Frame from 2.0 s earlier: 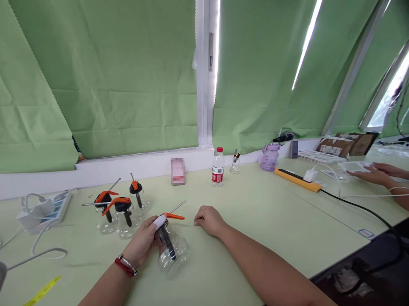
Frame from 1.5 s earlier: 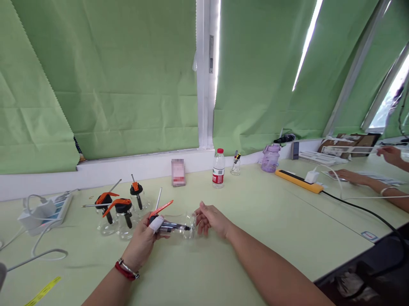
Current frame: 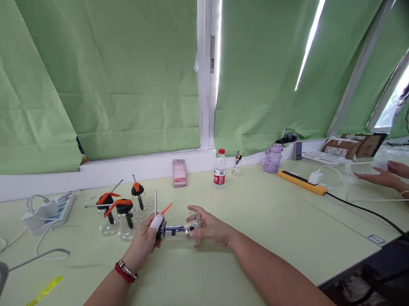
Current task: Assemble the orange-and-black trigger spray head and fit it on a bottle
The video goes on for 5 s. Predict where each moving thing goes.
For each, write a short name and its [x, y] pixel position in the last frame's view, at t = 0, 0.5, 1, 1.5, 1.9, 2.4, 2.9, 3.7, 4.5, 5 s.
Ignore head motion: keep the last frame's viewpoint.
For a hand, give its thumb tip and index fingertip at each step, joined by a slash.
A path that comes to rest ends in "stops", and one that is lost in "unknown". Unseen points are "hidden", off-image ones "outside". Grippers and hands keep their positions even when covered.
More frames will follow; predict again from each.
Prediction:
clear plastic flask-shaped bottle: [186, 229] [184, 220] [217, 199] [226, 200] stops
black spray head cap with metal spout: [160, 230] [155, 230] [158, 230] [159, 230] [164, 232] [173, 224] [175, 233] stops
orange trigger lever: [166, 209] [161, 212] [161, 210] [163, 212] [169, 213] [177, 245] [179, 251] [181, 248] stops
black pump cylinder: [181, 229] [174, 218] [179, 221] [181, 223] [180, 227] [190, 223] [190, 231] [188, 228] stops
left hand: [162, 214]/[164, 225] [159, 214]/[161, 229] [160, 215]/[162, 228] [163, 216]/[163, 228] [166, 217]/[167, 232] [178, 228]/[177, 223] [181, 234]/[182, 235] [186, 231]/[182, 243] stops
right hand: [191, 236]/[189, 207] [196, 224]/[184, 229] [221, 217]/[221, 195] [226, 210]/[232, 183] [188, 230]/[177, 226] [193, 219]/[189, 226] [195, 229]/[193, 225] [192, 228]/[188, 226] stops

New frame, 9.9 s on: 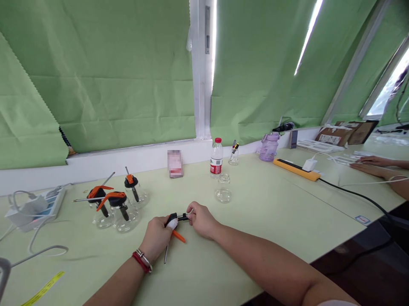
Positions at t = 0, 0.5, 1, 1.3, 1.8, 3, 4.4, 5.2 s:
black spray head cap with metal spout: [173, 218] [168, 217] [168, 217] [168, 216] [169, 217] [169, 217] [180, 223] [172, 213]
orange trigger lever: [178, 235] [173, 232] [172, 232] [172, 233] [172, 233] [171, 236] [170, 242] [159, 230]
black pump cylinder: [185, 217] [203, 206] [210, 201] [212, 199] [202, 206] hidden [208, 204] [208, 204]
small metal spring: hidden [198, 208] [204, 204] [187, 212] stops
left hand: [179, 219]/[177, 229] [174, 217]/[171, 216] [174, 217]/[172, 216] [175, 217]/[172, 216] [176, 216]/[172, 216] [175, 222]/[171, 214] [182, 223]/[184, 227] [169, 215]/[176, 215]
right hand: [189, 216]/[187, 214] [205, 204]/[204, 206] [210, 195]/[213, 202] [213, 194]/[217, 201] [203, 209]/[205, 208] [198, 214]/[197, 215] [187, 220]/[184, 205] [189, 220]/[180, 215]

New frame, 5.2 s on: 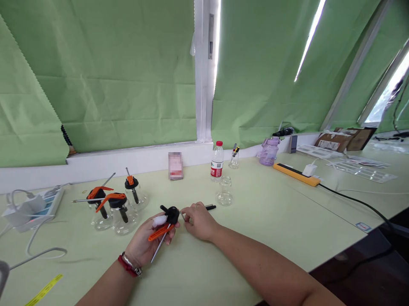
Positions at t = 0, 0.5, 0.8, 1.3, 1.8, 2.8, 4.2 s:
black spray head cap with metal spout: [172, 215] [173, 216] [176, 213] [184, 205] [169, 225] [152, 221] [151, 222]
orange trigger lever: [159, 233] [169, 235] [171, 233] [165, 222] [166, 223] [170, 225] [170, 225]
left hand: [170, 217]/[176, 218] [176, 221]/[175, 210] [176, 221]/[176, 209] [169, 217]/[168, 219] [178, 227]/[179, 210] [158, 220]/[154, 210] [140, 225]/[155, 211]
right hand: [188, 223]/[180, 218] [189, 212]/[185, 215] [184, 215]/[182, 211] [194, 203]/[190, 207] [181, 217]/[178, 223] [212, 203]/[207, 201] [197, 215]/[195, 216]

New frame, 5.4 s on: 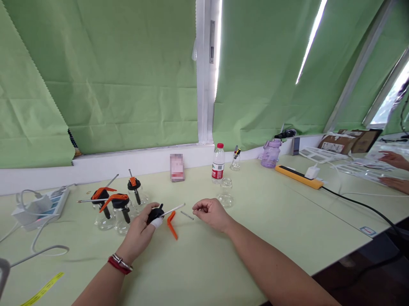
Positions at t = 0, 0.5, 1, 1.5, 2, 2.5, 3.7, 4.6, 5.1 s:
black spray head cap with metal spout: [155, 215] [160, 226] [161, 222] stops
left hand: [160, 217]/[162, 209] [163, 224]/[169, 221] [173, 225]/[171, 221] [171, 222]/[168, 224] [173, 225]/[168, 227] stops

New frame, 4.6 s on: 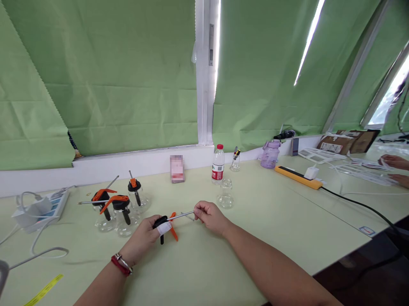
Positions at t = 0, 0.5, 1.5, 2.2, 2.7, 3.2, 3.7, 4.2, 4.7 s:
black spray head cap with metal spout: [160, 223] [160, 223] [161, 222] [162, 223] [154, 220] [150, 232] stops
black pump cylinder: hidden hidden hidden hidden [204, 211] [206, 211] [204, 216] [194, 236] [194, 237]
tiny brass nozzle tip: [195, 212] [195, 212] [195, 212] [195, 213] [180, 197] [166, 211] stops
left hand: [173, 224]/[169, 229] [173, 225]/[169, 229] [172, 224]/[169, 228] [173, 225]/[170, 229] [165, 216]/[161, 224] [153, 224]/[149, 234] [151, 226]/[147, 235] [151, 225]/[147, 235] [153, 220]/[146, 231]
right hand: [194, 210]/[195, 216] [195, 209]/[196, 220] [194, 210]/[196, 219] [195, 209]/[198, 221] [203, 199]/[199, 201] [211, 211]/[209, 210] [208, 221]/[205, 217] [195, 233]/[197, 230] [212, 214]/[206, 215]

